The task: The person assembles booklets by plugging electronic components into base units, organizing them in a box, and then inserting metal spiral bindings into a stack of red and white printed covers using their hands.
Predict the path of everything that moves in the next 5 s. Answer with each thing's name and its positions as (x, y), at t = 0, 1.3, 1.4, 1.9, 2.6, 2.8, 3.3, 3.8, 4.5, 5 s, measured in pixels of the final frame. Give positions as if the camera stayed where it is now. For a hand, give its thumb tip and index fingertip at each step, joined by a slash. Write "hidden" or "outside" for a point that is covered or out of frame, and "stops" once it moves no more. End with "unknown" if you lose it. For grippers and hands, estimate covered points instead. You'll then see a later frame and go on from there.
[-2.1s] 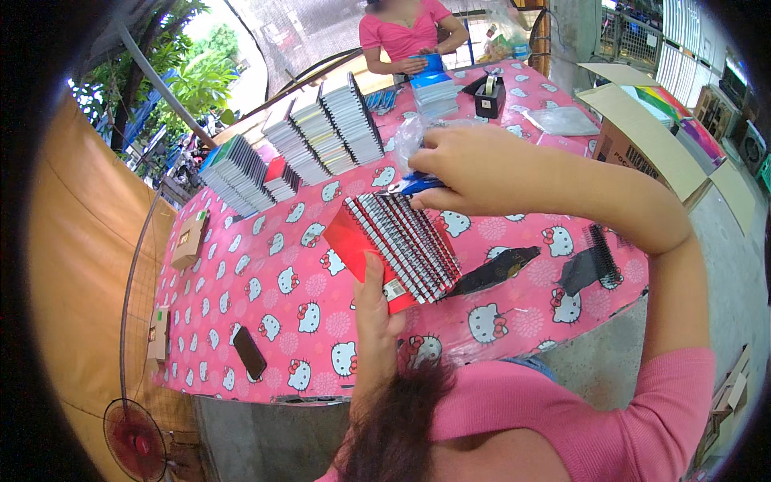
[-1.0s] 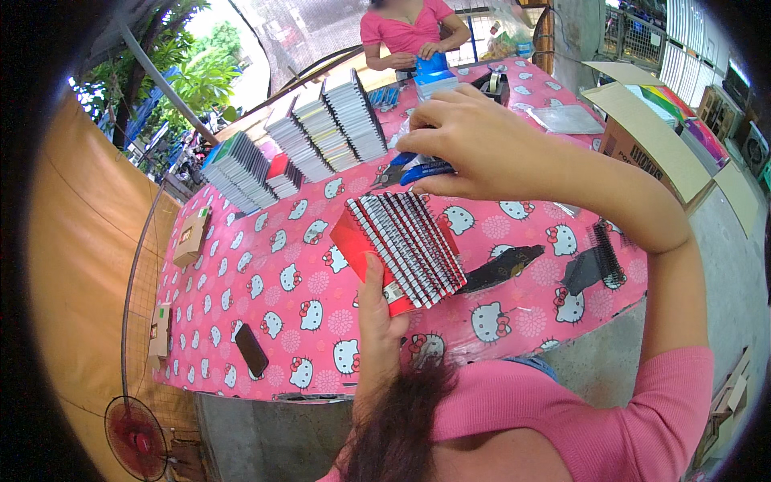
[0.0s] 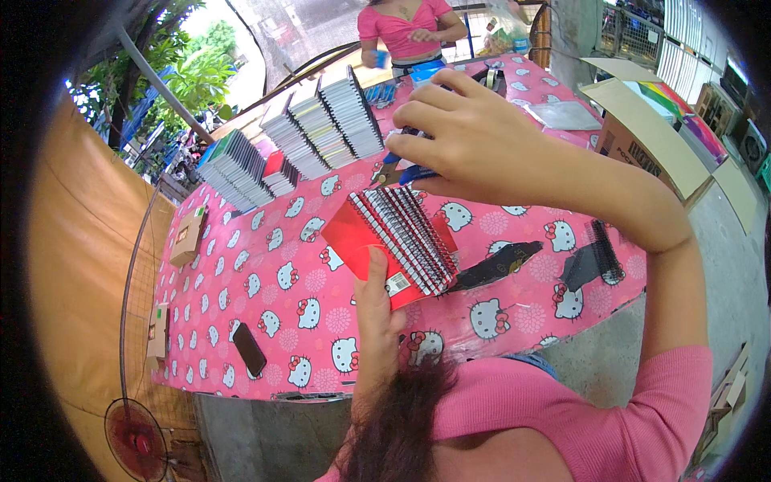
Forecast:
stack of red spiral-bound notebooks: (392, 243) (377, 239) (371, 247) (374, 310) (362, 337) (340, 338) (333, 343) (330, 343) (329, 326) (331, 319)
blue-handled cutting pliers: (400, 170) (389, 185) (437, 178) (522, 265) stops
left hand: (367, 250)/(381, 235) (379, 241)/(364, 230) (358, 252)/(365, 240) (343, 307)/(366, 295) (332, 335)/(332, 334) (312, 335)/(328, 339) (318, 326)/(309, 338) (327, 337)/(295, 333) (302, 357)/(300, 353) (295, 352)/(294, 349)
right hand: (420, 182)/(416, 151) (408, 192)/(438, 178) (448, 202)/(456, 166) (475, 299)/(458, 275) (392, 337)/(361, 345) (356, 342)/(335, 349) (349, 345)/(326, 350) (350, 342)/(335, 348) (334, 294)/(331, 292) (327, 280)/(326, 272)

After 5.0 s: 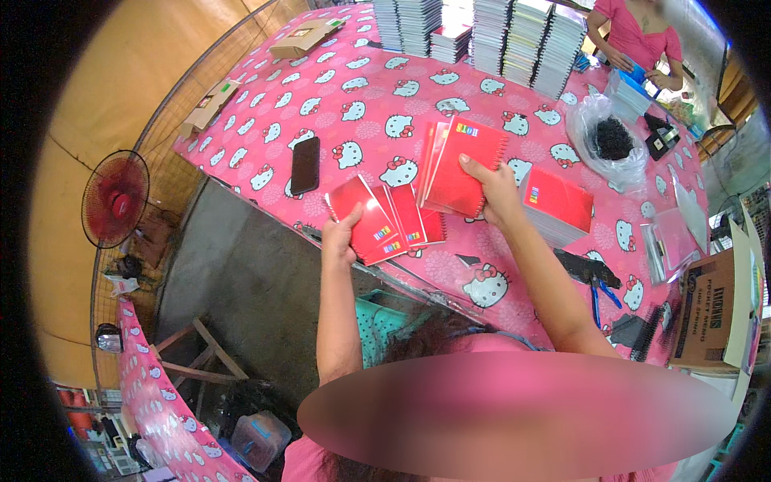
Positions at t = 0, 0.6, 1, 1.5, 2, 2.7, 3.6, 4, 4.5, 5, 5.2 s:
stack of red spiral-bound notebooks: (424, 199) (416, 192) (399, 203) (401, 211) (404, 217) (425, 208) (430, 215) (482, 190) (482, 178) (443, 201) (448, 174)
left hand: (358, 202)/(356, 199) (367, 197)/(351, 189) (358, 192)/(346, 181) (374, 196)/(363, 193) (378, 189)/(389, 199) (432, 232)/(395, 176) (445, 243)/(408, 200) (493, 228)/(449, 154) (484, 211)/(450, 150) (452, 227)/(429, 194) (443, 215)/(406, 159)
right hand: (460, 163)/(459, 156) (446, 156)/(449, 145) (423, 178)/(442, 162) (425, 192)/(443, 174) (418, 204)/(437, 192) (426, 241)/(446, 173) (426, 244)/(450, 196) (476, 228)/(446, 179) (466, 219)/(475, 166) (437, 229)/(460, 189) (436, 214)/(459, 163)

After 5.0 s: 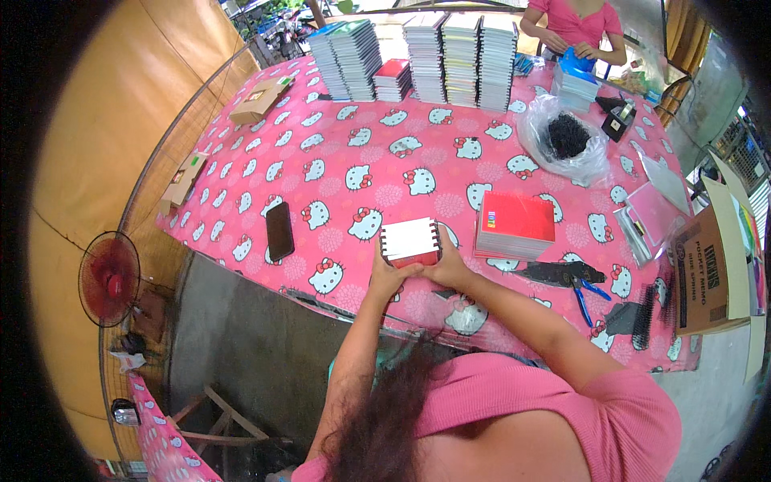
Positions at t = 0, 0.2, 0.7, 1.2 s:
stack of red spiral-bound notebooks: (410, 242) (404, 219) (353, 155) (356, 67)
left hand: (423, 266)/(397, 237) (406, 260)/(364, 213) (325, 187)/(338, 167) (337, 67)/(357, 73)
right hand: (409, 270)/(423, 228) (399, 261)/(413, 206) (348, 187)/(375, 138) (424, 303)/(422, 289)

